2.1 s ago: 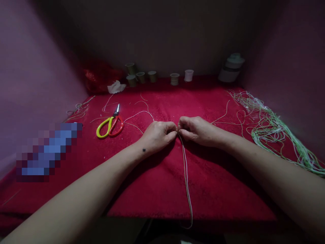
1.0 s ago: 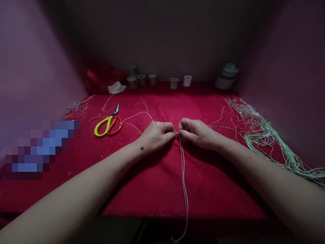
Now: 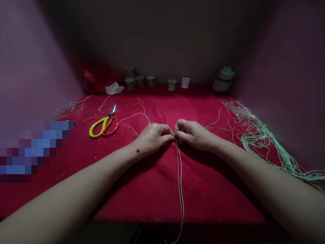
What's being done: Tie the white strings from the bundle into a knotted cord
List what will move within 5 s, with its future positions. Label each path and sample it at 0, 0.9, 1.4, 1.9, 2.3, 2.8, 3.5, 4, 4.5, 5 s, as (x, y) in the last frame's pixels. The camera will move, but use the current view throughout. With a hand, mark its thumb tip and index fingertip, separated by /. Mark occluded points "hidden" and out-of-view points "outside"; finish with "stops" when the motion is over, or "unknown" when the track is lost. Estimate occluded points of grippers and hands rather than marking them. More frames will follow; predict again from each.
right hand: (178, 134)/(177, 135) (179, 135)/(180, 142) (182, 135)/(179, 136) (184, 131)/(184, 131) (184, 128)/(184, 128) (186, 130)/(183, 132) (216, 108)/(207, 109) (237, 99)/(230, 96) (237, 101)/(227, 101) (217, 106)/(211, 104)

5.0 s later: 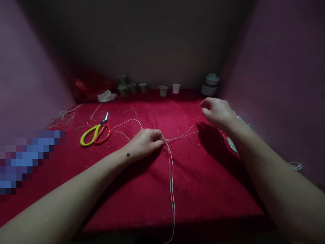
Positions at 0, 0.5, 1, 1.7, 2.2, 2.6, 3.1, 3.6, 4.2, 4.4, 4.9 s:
white knotted strings: (165, 141) (166, 142) (165, 141) (163, 140) (161, 136) (160, 136) (161, 136) (165, 137) stops
left hand: (164, 143)/(163, 145) (164, 142)/(162, 146) (161, 140)/(160, 141) (167, 150)/(171, 154) (164, 155)/(167, 160) (166, 162)/(167, 170) (163, 164)/(156, 170) (168, 130)/(167, 133) stops
right hand: (203, 110)/(199, 108) (168, 141)/(165, 141) (166, 141)/(168, 143) (165, 140)/(166, 142) (165, 133)/(164, 137) (167, 132)/(166, 135) (171, 135)/(171, 137) (174, 131)/(172, 133) (196, 117)/(190, 117) (207, 110)/(202, 111) (215, 101)/(209, 98)

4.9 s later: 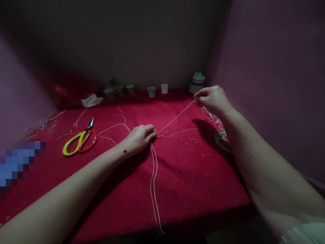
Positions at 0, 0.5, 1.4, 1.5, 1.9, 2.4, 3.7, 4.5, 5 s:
left hand: (157, 133)/(156, 137) (155, 132)/(156, 137) (156, 147)/(159, 153) (157, 149)/(161, 154) (156, 151)/(161, 155) (152, 153)/(155, 158) (154, 153)/(155, 159) (149, 140)/(149, 137) (149, 138)/(150, 138)
right hand: (200, 101)/(194, 98) (160, 138)/(158, 139) (159, 138)/(158, 141) (160, 138)/(157, 139) (157, 139)/(153, 139) (158, 140)/(154, 142) (154, 137)/(151, 138) stops

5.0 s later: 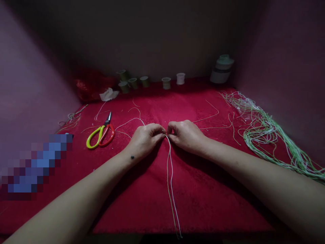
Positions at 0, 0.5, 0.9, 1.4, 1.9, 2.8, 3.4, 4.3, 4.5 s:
left hand: (164, 135)/(166, 134) (163, 135)/(165, 135) (162, 135)/(165, 135) (163, 134)/(166, 135) (165, 141)/(165, 145) (168, 148)/(165, 149) (170, 145)/(168, 153) (163, 140)/(160, 149) (172, 144)/(173, 151)

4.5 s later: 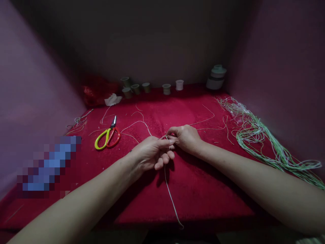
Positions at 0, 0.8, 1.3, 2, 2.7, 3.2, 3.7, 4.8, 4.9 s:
left hand: (174, 143)/(176, 150) (176, 148)/(176, 158) (167, 148)/(170, 149) (170, 152)/(178, 142) (140, 143)/(141, 144) (161, 135)/(158, 139) (165, 135)/(160, 138) (172, 152)/(169, 157) (172, 152)/(169, 156)
right hand: (169, 137)/(169, 136) (170, 136)/(169, 136) (175, 141)/(177, 145) (171, 136)/(172, 139) (175, 133)/(179, 133) (176, 132)/(172, 133) (170, 141)/(168, 138) (185, 121)/(186, 120) (188, 117)/(190, 117)

